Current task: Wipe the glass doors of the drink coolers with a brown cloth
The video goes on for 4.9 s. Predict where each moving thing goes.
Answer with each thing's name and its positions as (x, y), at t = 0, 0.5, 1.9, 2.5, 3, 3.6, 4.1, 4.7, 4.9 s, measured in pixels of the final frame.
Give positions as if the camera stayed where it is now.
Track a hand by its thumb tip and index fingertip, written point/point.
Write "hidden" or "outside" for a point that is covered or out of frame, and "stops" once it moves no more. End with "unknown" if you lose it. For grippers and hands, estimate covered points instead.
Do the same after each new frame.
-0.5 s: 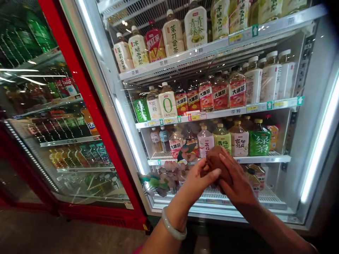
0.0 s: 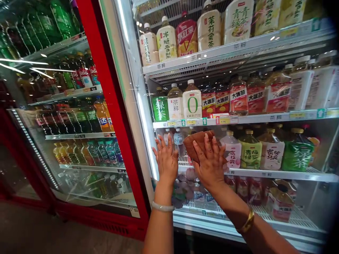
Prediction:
brown cloth: (200, 147) (182, 148) (237, 142) (234, 143) (239, 143) (244, 146) (256, 143) (256, 150) (277, 154)
left hand: (177, 151)/(168, 136) (174, 155)/(163, 136) (207, 151)/(204, 135) (209, 151)/(207, 134) (213, 153)/(216, 137) (218, 152)/(217, 136) (223, 152)/(222, 136) (232, 154)/(232, 137) (235, 154)/(232, 136)
right hand: (195, 159)/(195, 143) (177, 161)/(173, 148) (222, 155)/(231, 138) (219, 156)/(229, 139) (223, 156)/(235, 140) (229, 159)/(241, 143) (237, 157)/(252, 138) (244, 163)/(254, 146) (259, 162)/(274, 146)

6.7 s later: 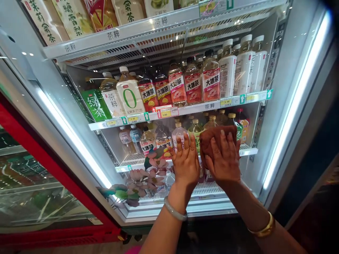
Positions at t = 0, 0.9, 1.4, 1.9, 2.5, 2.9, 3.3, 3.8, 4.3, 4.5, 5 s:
brown cloth: (218, 143) (236, 133) (247, 135) (260, 136) (282, 142) (263, 147) (255, 147) (245, 148) (233, 152) (244, 149) (228, 150)
left hand: (193, 152)/(192, 136) (214, 148)/(215, 130) (225, 149)/(227, 130) (237, 150)/(240, 131) (245, 152)/(250, 134) (239, 157)/(243, 140) (237, 159)/(239, 143) (226, 160)/(228, 144) (214, 160)/(215, 145) (207, 161)/(207, 146) (195, 163)/(194, 148)
right hand: (208, 154)/(216, 139) (221, 146)/(234, 128) (234, 147)/(244, 130) (249, 148)/(255, 131) (268, 151)/(280, 132) (255, 157)/(263, 141) (247, 160)/(253, 145) (239, 161)/(242, 146) (228, 163)/(230, 150) (231, 161)/(237, 147) (217, 163)/(222, 147)

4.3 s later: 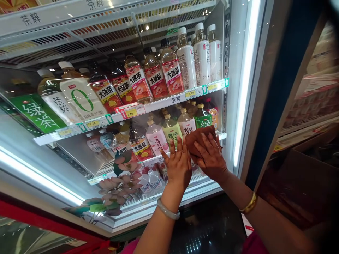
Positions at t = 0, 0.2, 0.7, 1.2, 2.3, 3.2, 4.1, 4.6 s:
brown cloth: (201, 142) (209, 137) (196, 141) (188, 144) (154, 153) (134, 169) (112, 179) (102, 180)
left hand: (186, 153)/(184, 138) (180, 155)/(177, 141) (169, 158)/(163, 145) (158, 162)/(150, 149) (131, 173)/(122, 158) (112, 180)/(105, 165) (90, 187)/(80, 171) (89, 190)/(82, 174)
right hand: (199, 152)/(197, 141) (202, 150)/(202, 136) (189, 154)/(189, 140) (182, 157)/(180, 143) (148, 169)/(142, 154) (132, 185)/(121, 173) (115, 192)/(99, 183) (104, 195)/(88, 185)

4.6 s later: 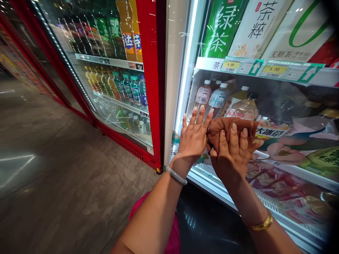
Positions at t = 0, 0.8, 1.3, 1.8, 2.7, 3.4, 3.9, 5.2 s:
brown cloth: (232, 134) (243, 129) (261, 145) (298, 159) outside outside outside outside
left hand: (204, 131)/(211, 113) (204, 136)/(204, 119) (222, 149)/(226, 132) (244, 161)/(255, 143) (295, 176)/(325, 158) (332, 193)/outside (338, 198)/outside outside
right hand: (213, 146)/(222, 129) (215, 143)/(230, 127) (230, 156)/(247, 143) (258, 165)/(282, 153) (306, 189)/(338, 180) outside outside outside

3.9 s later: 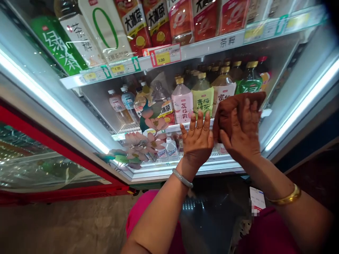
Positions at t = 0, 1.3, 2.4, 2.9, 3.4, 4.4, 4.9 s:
brown cloth: (237, 113) (245, 107) (293, 99) (310, 93) (334, 83) outside outside
left hand: (207, 133)/(207, 114) (220, 120)/(225, 99) (253, 118)/(274, 94) (271, 104)/(303, 72) (295, 94)/outside outside outside
right hand: (218, 132)/(231, 111) (236, 124)/(243, 105) (263, 115)/(307, 90) (281, 109)/(326, 82) (293, 98)/outside outside outside

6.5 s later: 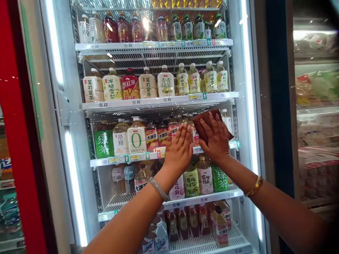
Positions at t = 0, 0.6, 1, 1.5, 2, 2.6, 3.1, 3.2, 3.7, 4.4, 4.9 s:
brown cloth: (211, 127) (187, 131) (184, 127) (165, 130) (145, 135) (114, 145) (100, 142) (94, 151) (96, 156) (105, 167) (115, 167)
left hand: (190, 145)/(190, 127) (172, 147)/(171, 129) (162, 149)/(161, 131) (144, 152)/(139, 135) (121, 160)/(115, 142) (101, 170)/(100, 153) (94, 173)/(84, 154) (91, 175)/(83, 154) (113, 158)/(104, 140) (120, 167)/(116, 147) (129, 169)/(126, 149)
right hand: (200, 139)/(202, 121) (179, 146)/(174, 131) (175, 143)/(170, 126) (158, 148)/(150, 132) (139, 154)/(128, 139) (108, 164)/(94, 148) (95, 161)/(84, 144) (87, 172)/(76, 154) (114, 150)/(100, 134) (128, 155)/(113, 142) (132, 151)/(124, 137)

